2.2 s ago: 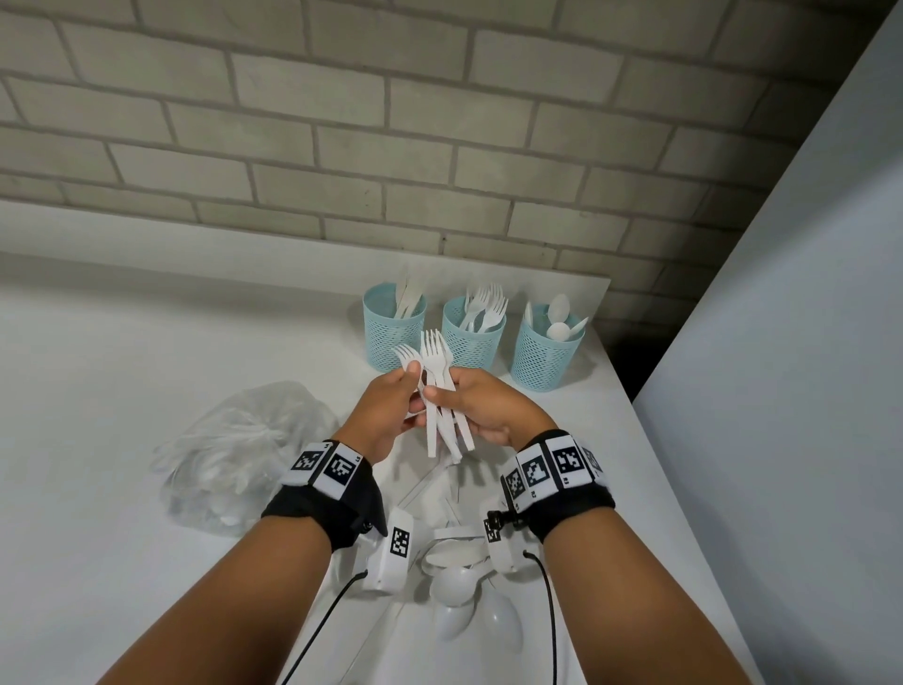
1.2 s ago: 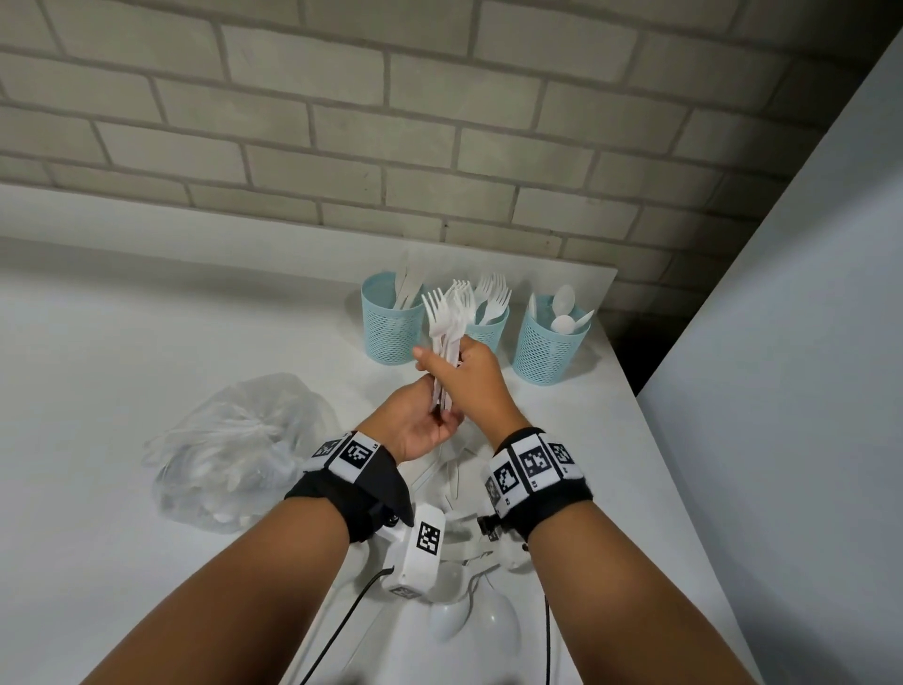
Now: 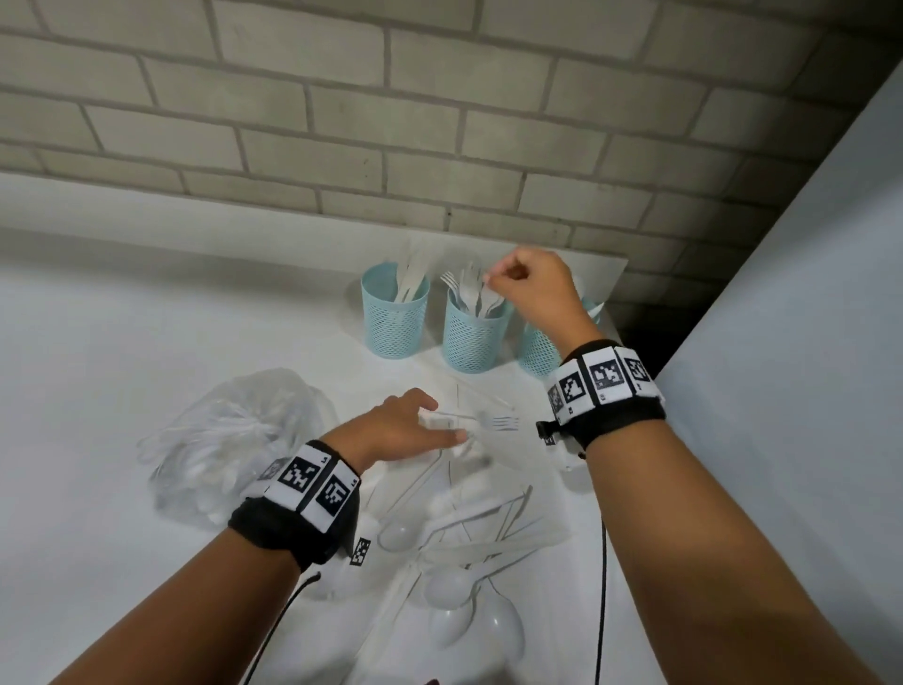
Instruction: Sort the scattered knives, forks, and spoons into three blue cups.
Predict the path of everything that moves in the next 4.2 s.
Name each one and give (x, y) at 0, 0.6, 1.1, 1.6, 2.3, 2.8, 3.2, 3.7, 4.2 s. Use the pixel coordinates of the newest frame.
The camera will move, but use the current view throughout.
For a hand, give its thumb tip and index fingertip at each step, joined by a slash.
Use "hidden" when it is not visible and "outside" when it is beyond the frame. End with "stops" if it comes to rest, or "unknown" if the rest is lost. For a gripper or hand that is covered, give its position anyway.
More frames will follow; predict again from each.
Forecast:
bunch of mixed white plastic cutlery: (459, 544) (459, 544) (469, 515) (473, 533) (461, 507) (458, 452) (458, 410) (449, 392) (441, 388)
bunch of white plastic knives: hidden hidden hidden hidden hidden hidden hidden (509, 313) (490, 358)
left hand: (468, 433)/(435, 406) (374, 653)/(398, 475) (453, 531)/(421, 455) (466, 446)/(410, 417) (452, 467)/(445, 468) (453, 403)/(467, 416) (482, 391)/(491, 361) (464, 363)/(471, 354) (462, 370)/(463, 362)
right hand: (486, 276)/(490, 273) (451, 456)/(459, 382) (461, 468)/(459, 426) (529, 501)/(573, 541) (460, 484)/(467, 468) (470, 411)/(469, 400) (471, 356)/(470, 350) (502, 298)/(502, 295) (475, 362)/(479, 356)

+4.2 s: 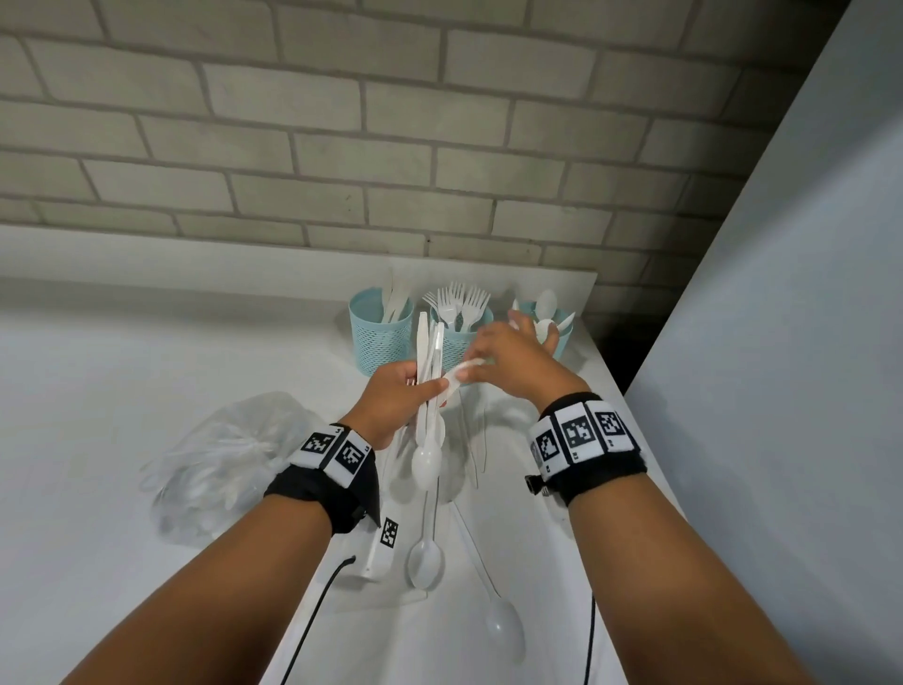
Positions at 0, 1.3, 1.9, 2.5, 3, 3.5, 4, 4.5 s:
bunch of mixed white plastic cutlery: (427, 395) (447, 421) (437, 408) (420, 396) (392, 397) (358, 374) (351, 369) (371, 388)
bunch of white plastic knives: (473, 367) (445, 314) (523, 322) (506, 338) (452, 348) (419, 244) (389, 302) (389, 302)
left hand: (447, 380)/(448, 372) (461, 403)/(467, 398) (446, 398)/(449, 372) (424, 389)/(413, 362) (386, 380)/(395, 374) (351, 362)/(357, 358) (343, 357)/(349, 349) (357, 362)/(369, 350)
right hand: (458, 371)/(463, 367) (428, 335)/(429, 335) (515, 327)/(503, 339) (494, 350)/(485, 345) (435, 332)/(424, 332) (401, 215)/(393, 235) (373, 252)/(384, 237) (377, 396)/(380, 380)

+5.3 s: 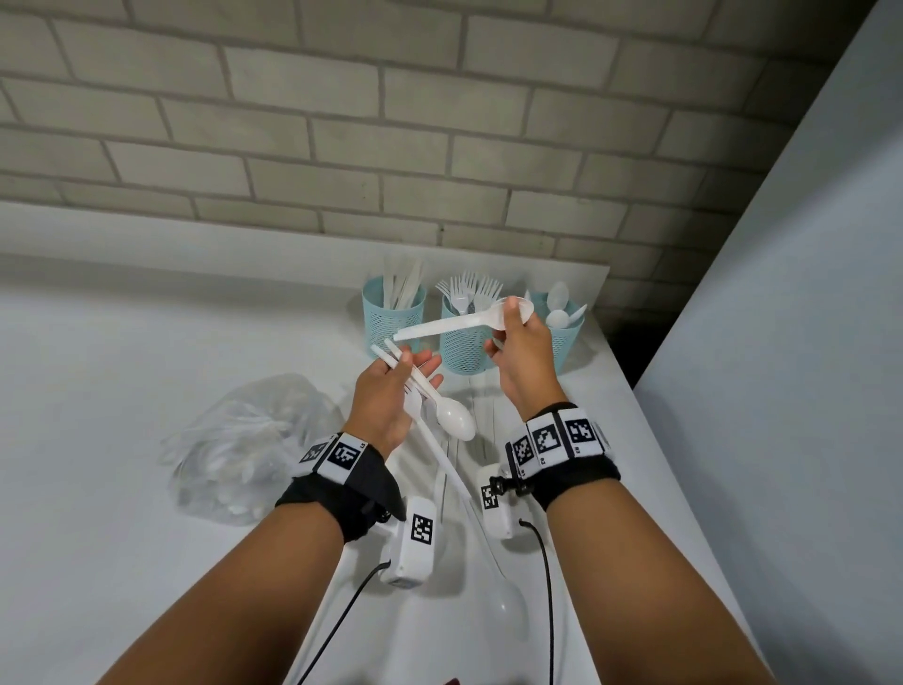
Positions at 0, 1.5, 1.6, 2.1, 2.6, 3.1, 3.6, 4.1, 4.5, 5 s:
bunch of mixed white plastic cutlery: (423, 394) (427, 388) (434, 385) (442, 414) hidden hidden hidden hidden hidden hidden
bunch of white plastic spoons: (473, 321) (517, 365) (504, 353) (487, 338) (493, 314) (559, 281) (583, 284) (564, 310) stops
white plastic fork: hidden hidden hidden hidden (432, 456) (442, 433) (441, 435) (444, 433) (448, 432) (490, 477)
left hand: (409, 354)/(418, 348) (441, 357)/(449, 371) (442, 357)/(454, 382) (461, 362)/(482, 390) (439, 345)/(471, 372) (447, 338)/(467, 357) (438, 331)/(452, 338) (409, 338)/(417, 332) (397, 356)/(398, 340) (420, 490)/(465, 476)
right hand: (508, 298)/(497, 301) (520, 288)/(510, 309) (525, 278)/(508, 302) (471, 303)/(477, 305) (487, 272)/(498, 274) (569, 227)/(570, 237) (586, 249)/(596, 248) (483, 294)/(484, 292) (430, 430)/(425, 433) (479, 520)/(515, 512)

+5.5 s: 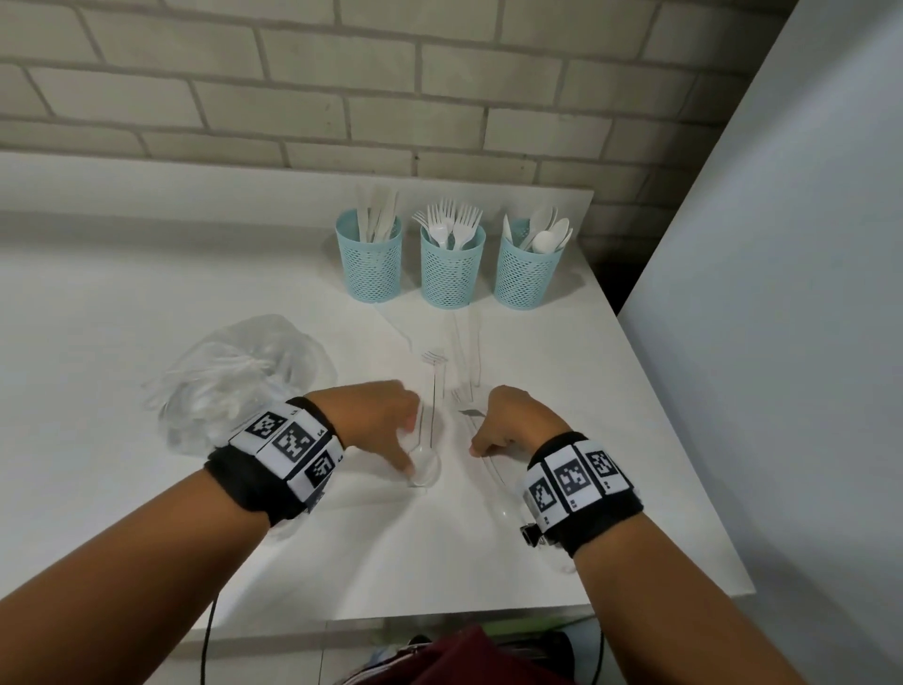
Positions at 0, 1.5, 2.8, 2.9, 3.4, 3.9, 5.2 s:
handful of mixed white plastic cutlery: (449, 424) (448, 350) (435, 377) (433, 379) (407, 384) (356, 372) (422, 340)
left hand: (414, 468)/(412, 429) (436, 380)/(425, 380) (427, 348)/(438, 353) (420, 337)/(438, 341) (388, 340)/(402, 338) (317, 311)/(340, 319) (447, 305)/(446, 295)
right hand: (479, 452)/(491, 436) (457, 348)/(464, 349) (438, 337)/(433, 353) (423, 341)/(432, 356) (411, 331)/(406, 333) (381, 364)/(383, 351) (429, 262)/(437, 246)

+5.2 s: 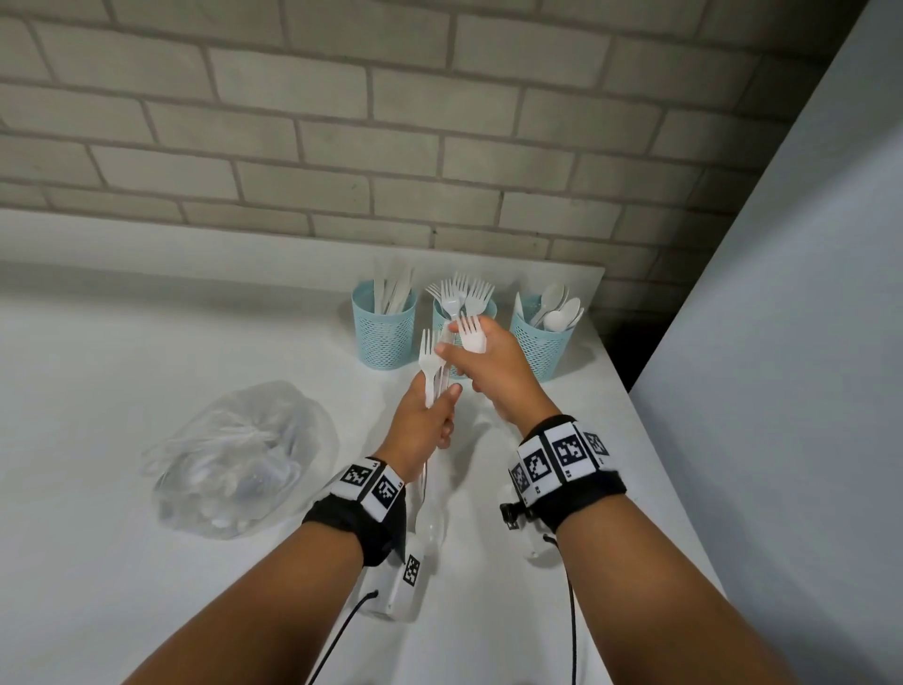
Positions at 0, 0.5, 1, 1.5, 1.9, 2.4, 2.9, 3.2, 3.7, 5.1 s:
handful of mixed white plastic cutlery: (429, 417) (433, 426) (426, 410) (405, 350) (399, 355) (382, 357) hidden hidden hidden hidden
small bunch of white plastic forks: (473, 343) (477, 324) (467, 326) (491, 271) (461, 298) stops
small bunch of white plastic spoons: hidden hidden hidden hidden hidden hidden (452, 364) (455, 371) (461, 374) (552, 308)
small bunch of white plastic knives: hidden hidden hidden hidden hidden hidden (384, 349) (426, 369) (422, 380) (434, 378)
left hand: (456, 383)/(456, 372) (460, 384)/(465, 376) (451, 369)/(457, 360) (396, 305)/(416, 325) (380, 305)/(404, 324) (354, 306)/(379, 323) (403, 348)/(408, 355) (441, 359)/(455, 367) (445, 368)/(454, 382) (441, 371)/(453, 367)
right hand: (440, 341)/(449, 325) (472, 290)/(477, 296) (461, 292)/(457, 296) (491, 227)/(498, 244) (463, 264)/(470, 249) (410, 385)/(416, 390) (468, 353)/(471, 346) (457, 336)/(456, 338) (467, 344)/(476, 319) (437, 329)/(446, 316)

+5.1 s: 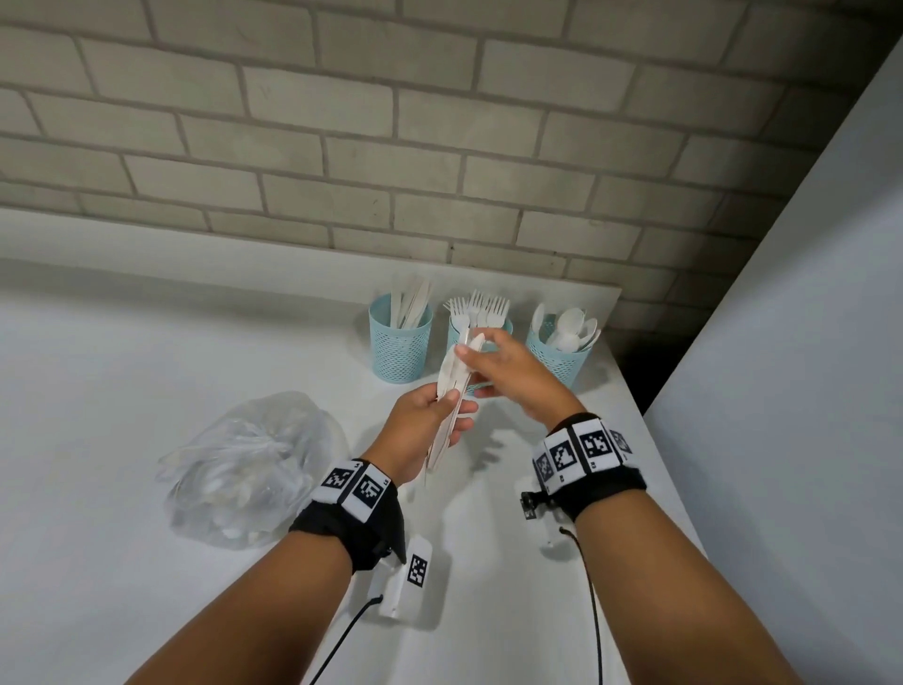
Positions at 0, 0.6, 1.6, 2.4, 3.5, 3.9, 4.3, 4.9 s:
small bunch of white plastic knives: (449, 395) (457, 399) (483, 386) (444, 394) (464, 384) (456, 377) (456, 374) (454, 398)
left hand: (456, 389)/(468, 385) (450, 390)/(467, 388) (446, 387)/(455, 390) (432, 382)/(430, 386) (417, 382)/(478, 419) (427, 406)/(454, 413) (428, 405)/(444, 407) (424, 414)/(438, 426)
right hand: (453, 347)/(462, 334) (466, 359)/(464, 357) (473, 353)/(472, 355) (447, 400)/(445, 417) (453, 361)/(451, 356) (442, 361)/(440, 349) (437, 338)/(458, 311) (472, 343)/(477, 343)

